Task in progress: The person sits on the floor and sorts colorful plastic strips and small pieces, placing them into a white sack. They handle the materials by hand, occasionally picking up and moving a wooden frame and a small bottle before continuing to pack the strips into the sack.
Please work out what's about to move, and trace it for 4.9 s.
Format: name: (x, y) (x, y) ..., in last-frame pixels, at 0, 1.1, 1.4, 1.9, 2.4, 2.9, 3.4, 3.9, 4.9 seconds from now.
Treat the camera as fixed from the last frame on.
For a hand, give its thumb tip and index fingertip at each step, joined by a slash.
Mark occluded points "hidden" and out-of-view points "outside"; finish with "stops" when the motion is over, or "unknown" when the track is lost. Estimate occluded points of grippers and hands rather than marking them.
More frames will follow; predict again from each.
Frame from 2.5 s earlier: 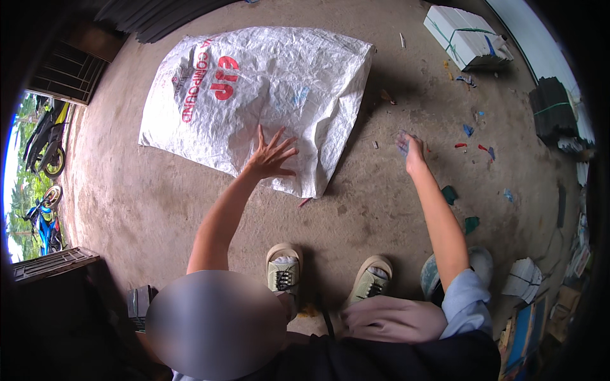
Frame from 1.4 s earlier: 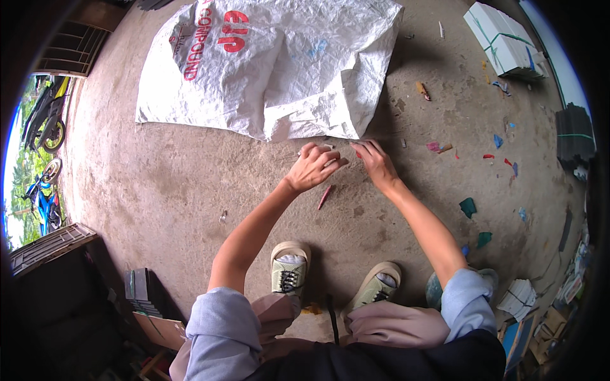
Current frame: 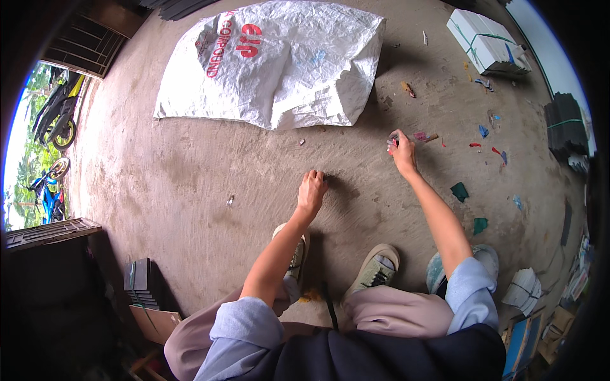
white woven sack with red lettering: (272, 67) (272, 67) (275, 59) (283, 57) (289, 63) stops
dark red plastic strip: (392, 147) (421, 132) (370, 104) (352, 98) (335, 93) stops
pink plastic scrap: (419, 136) (419, 136) (419, 136) (419, 136) (419, 136) (421, 135) (467, 161) (475, 184) (484, 222)
dark green plastic piece: (459, 191) (459, 191) (459, 191) (459, 191) (459, 191) (459, 191) (459, 191) (459, 198) (478, 226)
left hand: (329, 183)/(325, 175) (416, 124)/(416, 113) (365, 96)/(364, 76) (362, 89)/(363, 78) (365, 146)/(371, 136) (375, 162)/(377, 155) (416, 141)/(420, 130) (415, 142)/(420, 133) (450, 234)/(453, 237)
right hand: (395, 145)/(396, 138) (418, 119)/(414, 117) (378, 95)/(374, 100) (435, 104)/(437, 97) (419, 119)/(415, 107) (431, 153)/(423, 140) (459, 167)/(462, 160) (453, 204)/(461, 193) (469, 235)/(479, 223)

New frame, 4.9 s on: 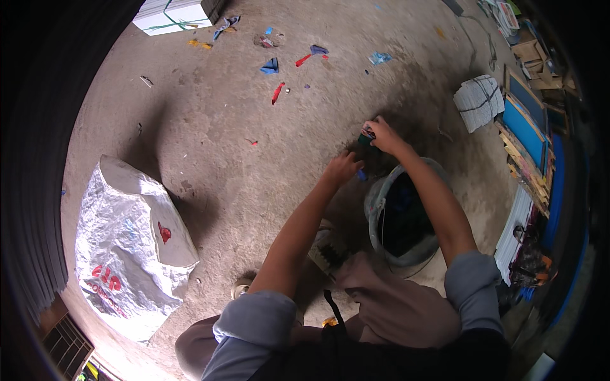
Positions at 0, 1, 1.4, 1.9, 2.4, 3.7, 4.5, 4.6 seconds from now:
white woven sack with red lettering: (129, 248) (125, 255) (129, 257) (118, 254) (103, 259) (121, 245) (112, 242) (112, 242)
orange-brown plastic scrap: hidden hidden (163, 186) hidden hidden (171, 209) hidden hidden
dark green plastic piece: (366, 137) (148, 234) (152, 240) (124, 197) (110, 240) hidden hidden hidden
green plastic piece: (364, 141) (161, 225) (165, 225) (137, 177) (119, 231) (154, 206) hidden hidden
small blue plastic scrap: (361, 174) (134, 219) (145, 220) hidden hidden hidden hidden hidden
left hand: (356, 170)/(361, 166) (154, 205)/(154, 204) (159, 215)/(143, 213) (113, 267)/(114, 261) (103, 291)/(102, 285) (116, 292)/(117, 287) (194, 278)/(186, 280) (193, 278)/(186, 279)
right hand: (371, 145)/(366, 127) (161, 210)/(156, 193) (166, 200)/(168, 190) (142, 147)/(142, 142) (119, 224)/(119, 219) (173, 191)/(166, 193) (178, 197)/(170, 194) (162, 193)/(156, 186)

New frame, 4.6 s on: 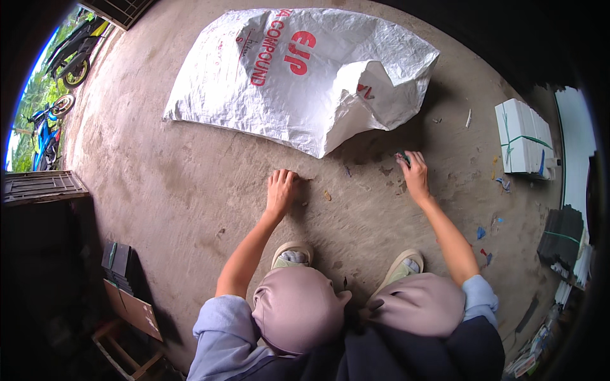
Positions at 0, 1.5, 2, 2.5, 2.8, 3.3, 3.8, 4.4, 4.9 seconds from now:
blue triangular plastic piece: (480, 232) (480, 232) (480, 232) (478, 233) (477, 234) (475, 237) (473, 240) (486, 254) (475, 261)
red and purple plastic strip: (486, 255) (486, 255) (486, 255) (478, 250) (481, 255) (472, 258) (477, 275) (484, 293) (485, 288)
left hand: (298, 184)/(296, 175) (422, 170)/(426, 165) (453, 220)/(464, 217) (461, 232)/(469, 235) (462, 237)/(466, 237) (452, 241)/(458, 244) (459, 237)/(464, 236) (471, 251)/(474, 250) (459, 259)/(464, 256)
right hand: (402, 159)/(407, 152) (456, 195)/(455, 188) (486, 246)/(493, 241) (465, 254)/(469, 250) (464, 258)/(471, 254) (453, 259)/(459, 255) (461, 272)/(467, 270) (474, 292)/(477, 293) (473, 286)/(474, 285)

